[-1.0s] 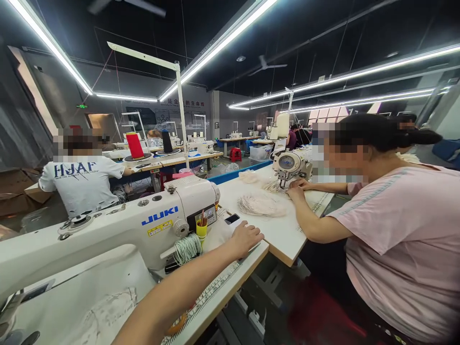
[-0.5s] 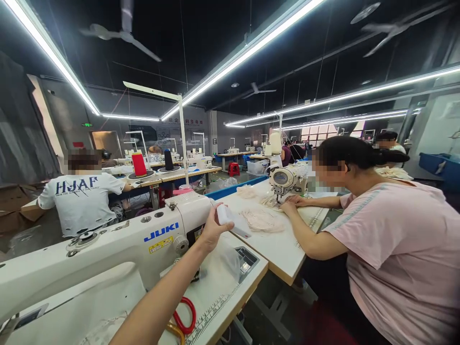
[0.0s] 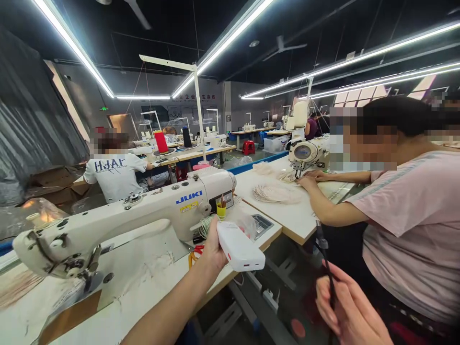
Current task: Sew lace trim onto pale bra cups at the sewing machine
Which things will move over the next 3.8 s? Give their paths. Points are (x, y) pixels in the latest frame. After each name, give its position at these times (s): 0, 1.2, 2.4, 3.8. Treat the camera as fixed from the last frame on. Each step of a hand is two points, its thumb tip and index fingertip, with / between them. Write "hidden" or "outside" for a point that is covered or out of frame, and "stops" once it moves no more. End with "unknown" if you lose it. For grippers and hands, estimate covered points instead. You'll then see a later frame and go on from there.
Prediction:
white power bank: (239, 245) (195, 274) (185, 276) (193, 277)
black USB cable: hidden (235, 312) (202, 330) (216, 328)
left hand: (219, 216)/(236, 223) (176, 239)/(195, 242) (159, 241)/(177, 229) (184, 236)/(183, 245)

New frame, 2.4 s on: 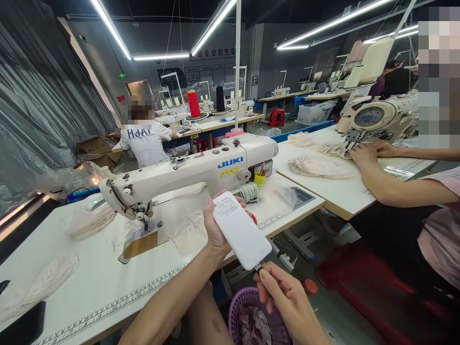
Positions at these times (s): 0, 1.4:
black USB cable: (260, 272) (275, 274)
left hand: (214, 198)/(227, 191) (235, 197)/(230, 205)
right hand: (259, 268)/(259, 290) (279, 278)/(275, 272)

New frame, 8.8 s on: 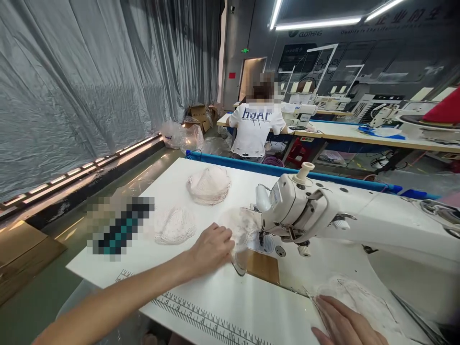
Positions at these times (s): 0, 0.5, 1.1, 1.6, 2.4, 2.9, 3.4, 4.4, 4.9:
pale lace bra cup piece: (242, 230) (222, 292) outside hidden outside outside outside outside outside
pale lace bra cup piece: (353, 320) (332, 309) (341, 332) outside outside hidden hidden hidden hidden
left hand: (233, 259)/(226, 254) (226, 248)/(225, 242) (259, 315)/(240, 311) unknown

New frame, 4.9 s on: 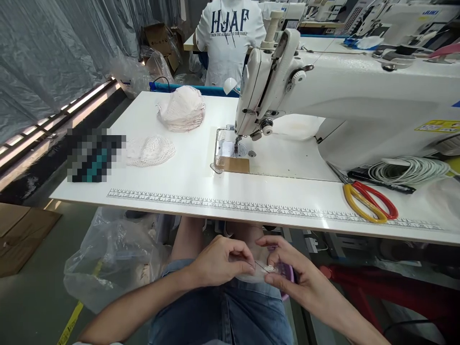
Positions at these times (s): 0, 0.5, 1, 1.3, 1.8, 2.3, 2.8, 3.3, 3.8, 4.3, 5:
pale lace bra cup piece: (257, 272) (256, 280) (254, 280) (254, 275) (251, 275) (249, 274) (250, 274) (245, 272) (244, 277) stops
left hand: (258, 270)/(257, 270) (259, 293)/(251, 279) (256, 283)/(250, 280) (249, 282)/(247, 273) (242, 289)/(243, 276) (235, 273)/(241, 272) (243, 283)/(247, 274) (238, 276)/(237, 272) (248, 277)/(242, 274) (239, 285)/(238, 277) (244, 279)/(239, 277)
right hand: (263, 271)/(266, 272) (262, 269)/(265, 278) (259, 268)/(259, 284) (257, 268)/(259, 279) (259, 271)/(262, 283) (263, 269)/(264, 280) (259, 270)/(261, 281) (254, 274)/(255, 278) (249, 280)/(248, 281) (241, 272)/(247, 285) (247, 272)/(252, 283)

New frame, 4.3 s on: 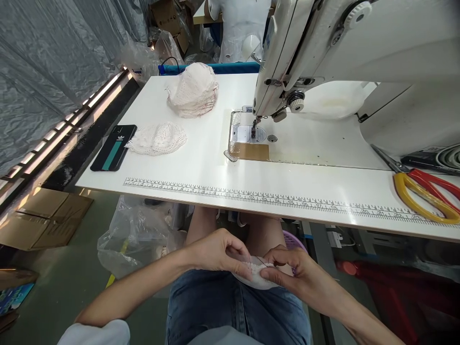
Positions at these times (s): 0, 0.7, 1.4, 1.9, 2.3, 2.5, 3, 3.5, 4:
left hand: (256, 281)/(255, 271) (261, 275)/(255, 271) (263, 268)/(260, 267) (262, 265)/(258, 266) (265, 269)/(260, 266) (267, 279)/(261, 269) (263, 278)/(259, 269) (256, 276)/(255, 267) (264, 280)/(257, 271)
right hand: (258, 267)/(264, 280) (264, 267)/(270, 279) (262, 262)/(265, 273) (263, 264)/(270, 274) (264, 259)/(268, 273) (264, 261)/(267, 274) (261, 271)/(261, 273) (260, 264)/(260, 270) (261, 263)/(262, 274)

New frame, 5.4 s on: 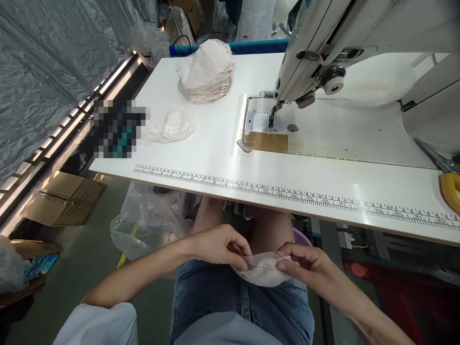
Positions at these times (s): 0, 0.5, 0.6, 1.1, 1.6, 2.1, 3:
pale lace bra cup piece: (264, 269) (272, 275) (273, 277) (268, 280) (270, 275) (267, 274) (270, 276)
left hand: (254, 274)/(256, 269) (254, 285)/(259, 269) (255, 291)/(261, 271) (249, 283)/(255, 279) (272, 285)/(267, 277) (267, 283)/(264, 272) (281, 278)/(269, 272)
right hand: (274, 265)/(272, 268) (289, 272)/(290, 278) (293, 274)/(293, 279) (289, 278)/(289, 283) (278, 270)/(277, 279) (272, 273)/(274, 281) (274, 267)/(279, 281)

